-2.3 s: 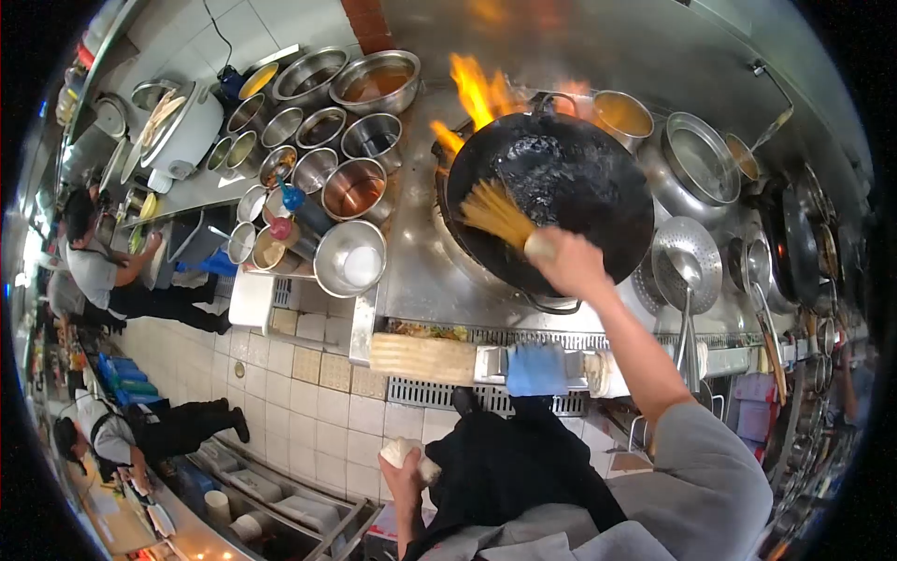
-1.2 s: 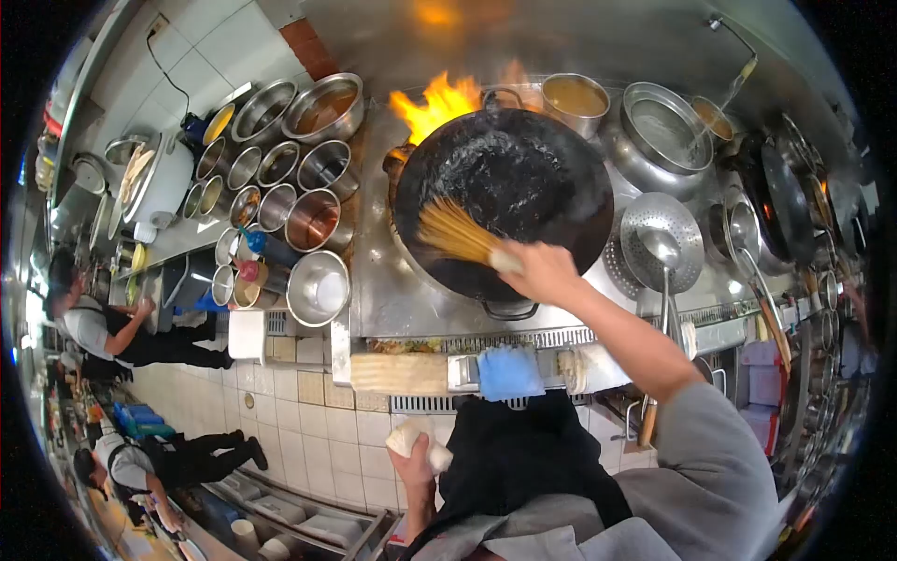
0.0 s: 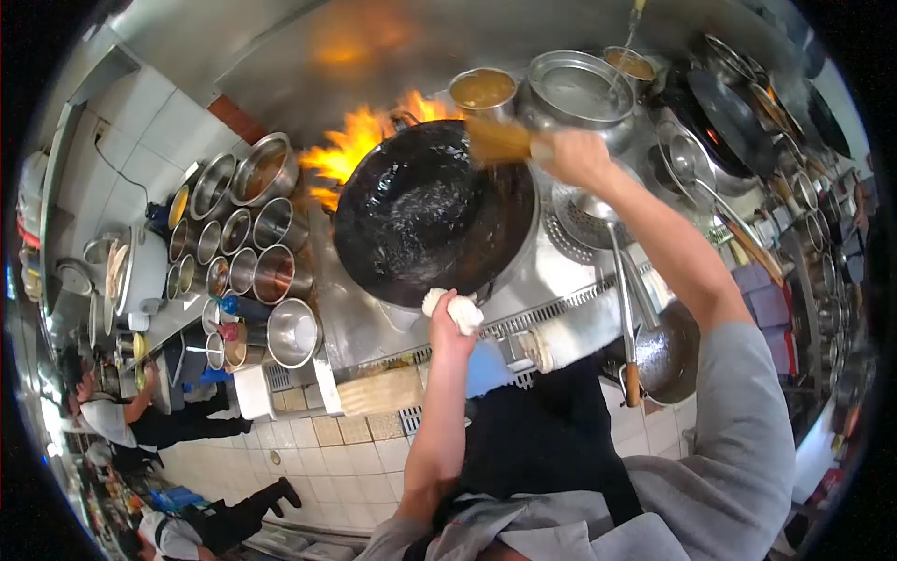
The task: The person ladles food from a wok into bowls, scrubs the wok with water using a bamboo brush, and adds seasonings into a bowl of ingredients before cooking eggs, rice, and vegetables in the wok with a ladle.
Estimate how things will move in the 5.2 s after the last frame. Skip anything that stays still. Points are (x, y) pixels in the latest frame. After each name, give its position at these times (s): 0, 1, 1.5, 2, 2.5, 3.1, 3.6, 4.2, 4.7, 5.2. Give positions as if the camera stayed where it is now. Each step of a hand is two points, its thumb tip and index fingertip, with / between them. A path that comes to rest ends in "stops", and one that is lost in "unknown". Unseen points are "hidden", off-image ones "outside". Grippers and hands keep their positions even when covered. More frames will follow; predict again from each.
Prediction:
black wok: (435, 213) (417, 230) (428, 231) (444, 207) (423, 206) stops
bamboo wok brush: (510, 143) (467, 221) (571, 288) (567, 295) stops
crumpled white cloth: (454, 309) (423, 395) (413, 347) (413, 343) (472, 364) stops
steel bowl of rice and vegetables: hidden hidden hidden hidden hidden outside outside outside outside (203, 507)
left hand: (451, 291)/(455, 291) (438, 393)/(393, 379) (418, 333)/(420, 337) (423, 330)/(418, 325) (492, 372)/(464, 356) (448, 554)/(428, 560) outside outside outside (264, 511)/(267, 510)
right hand: (548, 159)/(548, 145) (500, 306)/(515, 267) (590, 330)/(599, 311) (583, 414)/(584, 395) (565, 434)/(558, 416) (553, 496)/(552, 494) (507, 555)/(514, 552) (425, 542)/(434, 540) (372, 539)/(380, 535) (221, 419)/(222, 406)

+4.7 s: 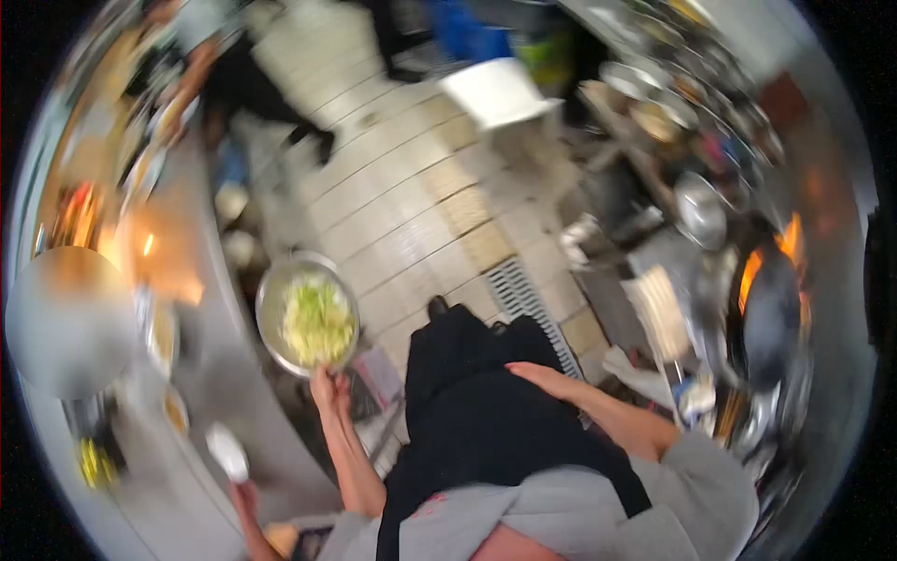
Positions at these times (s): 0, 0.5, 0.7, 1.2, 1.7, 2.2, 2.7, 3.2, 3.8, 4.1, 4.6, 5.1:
steel bowl of rice and vegetables: (308, 316) (481, 76) (509, 36) (535, 19) (588, 2) outside (600, 2) (601, 3) outside outside outside outside
small metal spoon: hidden (616, 43) (618, 36) (633, 56) (640, 67) (638, 55) (663, 98) (659, 111) (675, 82) (672, 89) (676, 95) (650, 60)
left hand: (325, 362)/(331, 361) (427, 169)/(429, 173) (441, 122)/(442, 130) (463, 98)/(463, 103) (511, 64)/(508, 67) (523, 55)/(522, 60) (522, 54)/(520, 58) (523, 53)/(521, 59) (527, 51)/(524, 55) (521, 51)/(519, 56) (526, 49)/(523, 54) (535, 48)/(532, 52)
right hand: (517, 370)/(507, 369) (616, 120)/(625, 120) (617, 62)/(625, 62) (633, 64)/(635, 68) (646, 88)/(645, 91) (664, 87)/(657, 86) (666, 120)/(665, 125) (675, 145)/(672, 144) (681, 102)/(681, 107) (679, 103)/(679, 109) (689, 119)/(689, 120) (658, 72)/(659, 77)

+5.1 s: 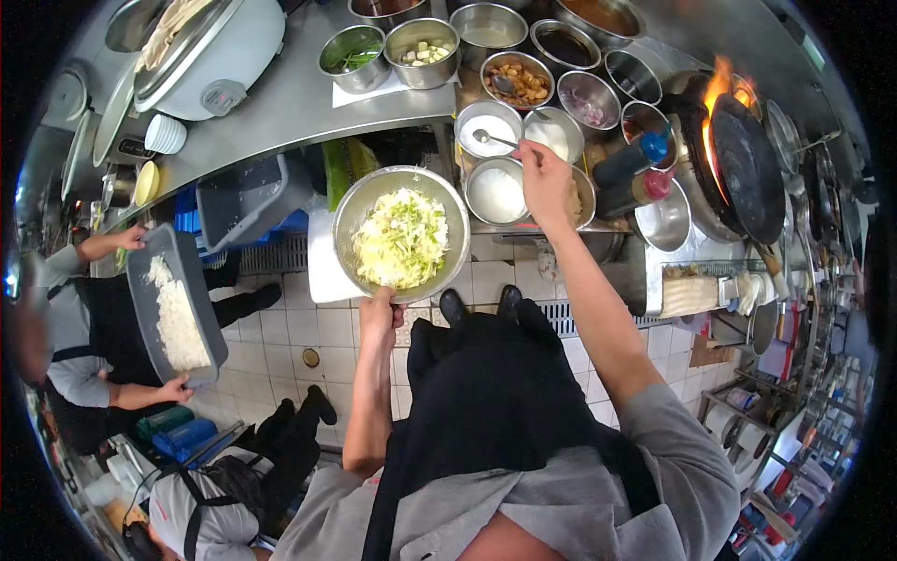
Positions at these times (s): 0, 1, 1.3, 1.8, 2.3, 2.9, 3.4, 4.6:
steel bowl of rice and vegetables: (401, 234) (384, 204) (352, 200) (679, 278) (697, 442) (629, 551) outside hidden
small metal spoon: (496, 139) (585, 202) (603, 223) hidden hidden hidden hidden hidden
left hand: (390, 287)/(396, 295) (371, 257)/(373, 262) (341, 254)/(344, 267) (634, 319)/(626, 329) (683, 433)/(674, 439) (667, 409)/(660, 403) (693, 332)/(685, 323) (786, 274)/(783, 265)
right hand: (524, 149)/(523, 144) (607, 223)/(606, 217) (619, 256)/(636, 246) (674, 420)/(664, 405) (671, 452)/(666, 454) (627, 533)/(625, 536) outside/(597, 557) (718, 355)/(717, 349)

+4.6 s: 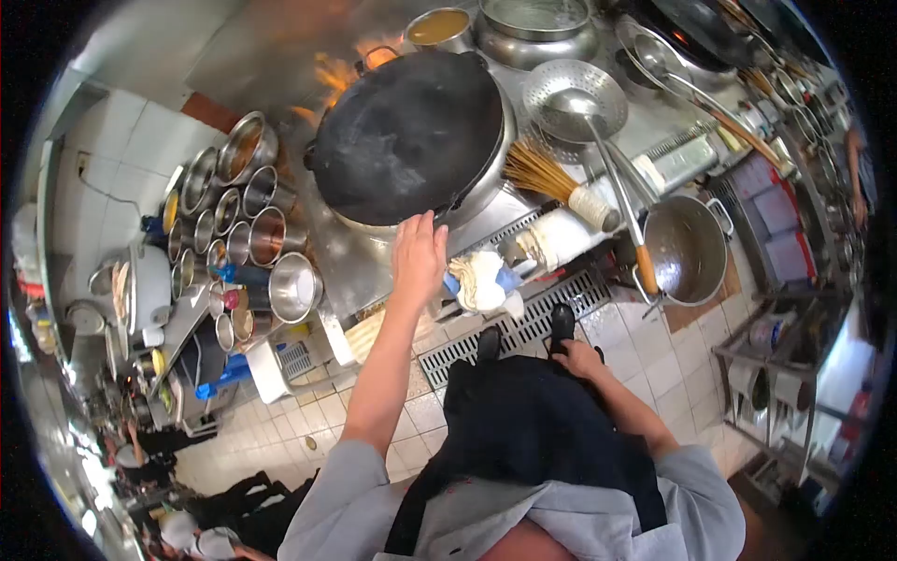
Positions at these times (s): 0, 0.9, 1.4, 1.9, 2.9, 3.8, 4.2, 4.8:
black wok: (408, 137) (383, 141) (396, 139) (396, 139) (386, 141) (421, 136) (408, 136) (356, 152)
crumpled white cloth: (482, 280) (482, 280) (482, 280) (479, 269) (446, 206) (431, 221) (426, 219) (396, 227)
left hand: (438, 226)/(431, 217) (475, 183)/(468, 194) (485, 205)/(466, 195) (493, 279)/(469, 253) (423, 195)/(443, 189) (421, 205)/(429, 206) (417, 209)/(421, 206) (396, 219)/(386, 220)
right hand: (555, 356)/(564, 345) (629, 336)/(632, 336) (640, 341)/(644, 347) (637, 328)/(639, 333) (639, 339)/(642, 345) (658, 264)/(643, 284) (645, 339)/(644, 349) (634, 359)/(634, 370)

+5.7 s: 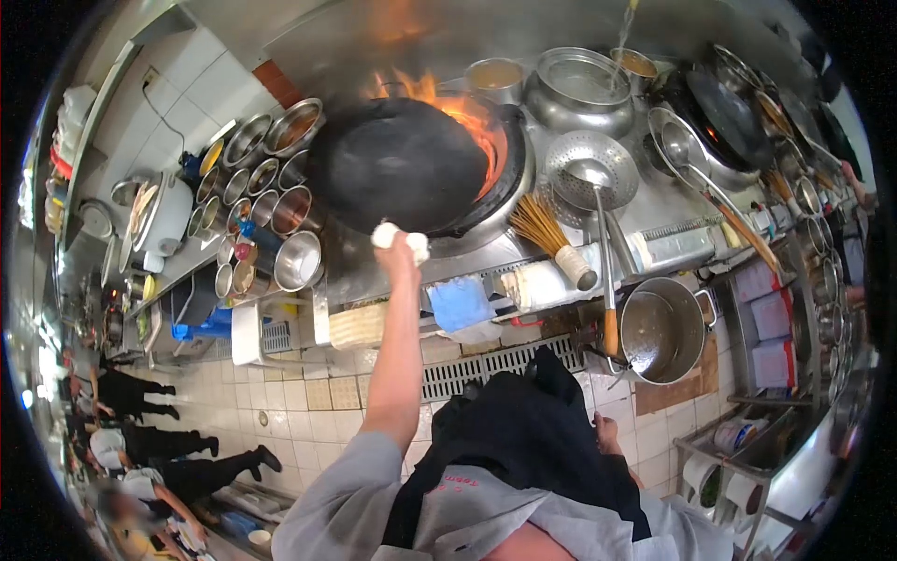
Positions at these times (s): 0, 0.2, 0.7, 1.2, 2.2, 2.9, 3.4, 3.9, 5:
black wok: (395, 167) (356, 156) (457, 181) (442, 168) (430, 161) stops
crumpled white cloth: (402, 241) (373, 237) (441, 266) (411, 245) (421, 259) (360, 311) stops
steel ladle with wooden handle: (604, 250) (604, 250) (604, 250) (604, 250) (592, 191) (273, 152) (269, 151) (330, 206) (204, 182)
left hand: (402, 232)/(396, 230) (380, 231)/(361, 237) (432, 248)/(443, 251) (413, 227)/(422, 231) (410, 239)/(420, 241) (331, 325)/(311, 296) (299, 382)/(291, 367) (339, 463)/(336, 464) (269, 414)/(272, 415)
right hand: (594, 412)/(592, 424) (590, 418)/(589, 426) (606, 385)/(596, 400) (517, 347)/(523, 325) (592, 299)/(594, 289) (268, 173)/(271, 175) (264, 160)/(262, 165) (325, 255)/(317, 256) (193, 219)/(195, 219)

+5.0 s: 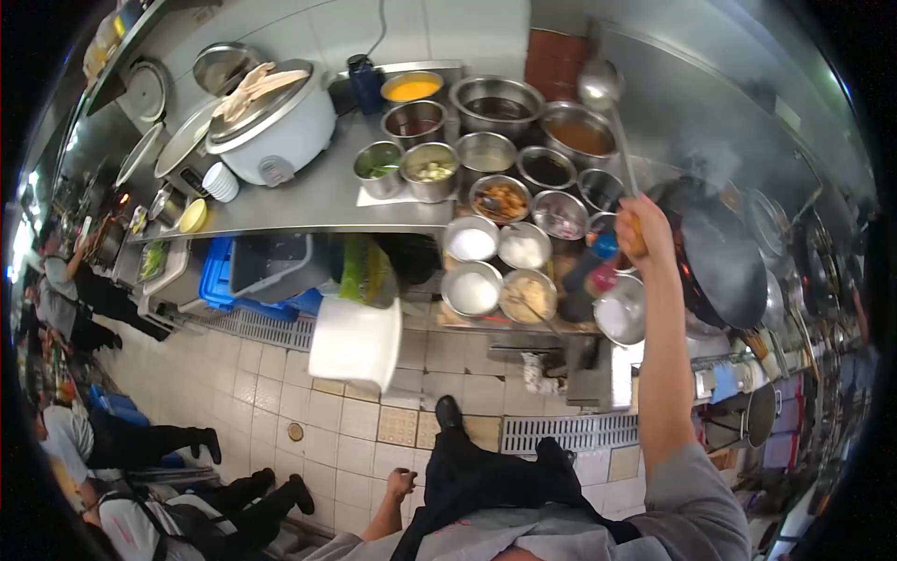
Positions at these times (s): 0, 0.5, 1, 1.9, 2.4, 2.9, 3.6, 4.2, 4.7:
steel ladle with wooden handle: (621, 151) (398, 99) (409, 94) (684, 206) (781, 300) (753, 328) (757, 314) (753, 323) (746, 311)
left hand: (415, 473)/(410, 472) (401, 493)/(402, 499) (391, 473)/(396, 475) (411, 463)/(410, 457) (462, 495)/(464, 488) (543, 487)/(538, 487) (629, 509)/(625, 510) (657, 529)/(644, 531) outside
right hand: (625, 201)/(632, 205) (379, 117)/(384, 116) (401, 91)/(393, 95) (689, 227)/(688, 232) (796, 359)/(793, 352) (781, 377)/(776, 365) (782, 362)/(779, 346) (788, 373)/(782, 360) (781, 355)/(782, 361)

